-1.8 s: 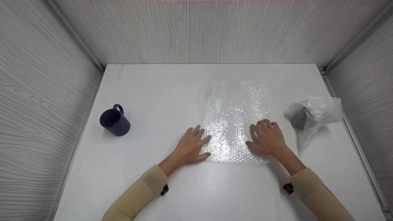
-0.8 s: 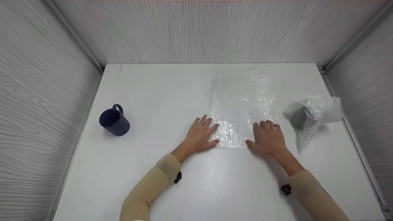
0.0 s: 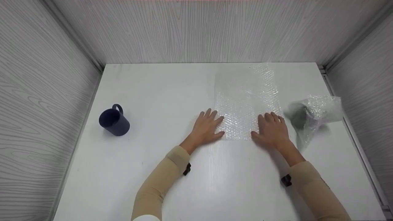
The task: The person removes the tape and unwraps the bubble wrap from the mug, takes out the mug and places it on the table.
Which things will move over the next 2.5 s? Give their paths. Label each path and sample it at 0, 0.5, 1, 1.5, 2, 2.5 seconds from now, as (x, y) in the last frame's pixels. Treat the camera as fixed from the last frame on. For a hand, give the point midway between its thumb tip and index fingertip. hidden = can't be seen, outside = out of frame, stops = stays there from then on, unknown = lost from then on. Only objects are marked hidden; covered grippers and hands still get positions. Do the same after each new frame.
right hand: (254, 123) (256, 119) (258, 117) (259, 114) (289, 102) (311, 101)

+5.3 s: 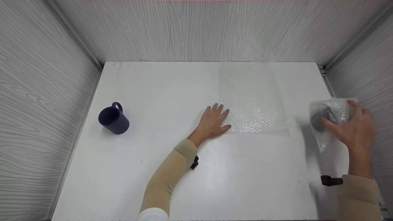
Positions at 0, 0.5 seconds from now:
bubble-wrapped gray mug: (330, 117) (319, 111)
right hand: (333, 107) (323, 103)

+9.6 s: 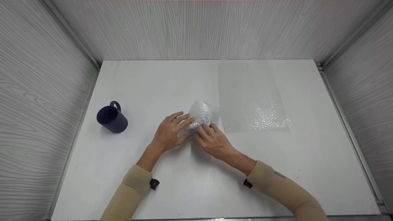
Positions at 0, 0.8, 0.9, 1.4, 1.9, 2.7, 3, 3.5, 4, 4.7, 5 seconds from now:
left hand: (190, 124) (193, 124) (194, 124) (196, 124) (196, 123) (197, 123) stops
right hand: (196, 130) (204, 142) (205, 143) (209, 137) (210, 129) (209, 128) (207, 129) (207, 130) (208, 130) (210, 129) (213, 126)

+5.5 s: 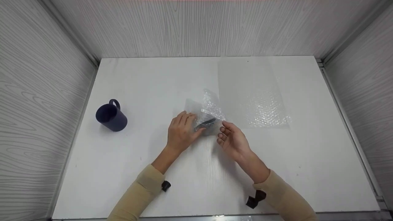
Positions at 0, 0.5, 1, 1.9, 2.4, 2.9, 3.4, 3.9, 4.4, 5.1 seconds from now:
right hand: (221, 120) (228, 118) (236, 116) (244, 121) (240, 108) (228, 103) (231, 96) (241, 91) (251, 87) (257, 89)

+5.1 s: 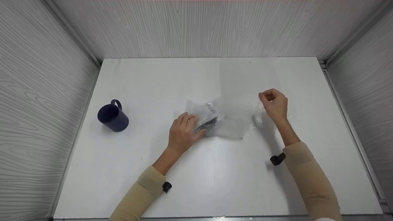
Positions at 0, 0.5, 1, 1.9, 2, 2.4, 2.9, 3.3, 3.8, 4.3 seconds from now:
right hand: (258, 91) (259, 93) (258, 96) (257, 94) (253, 96) (234, 105) (218, 113) (215, 116) stops

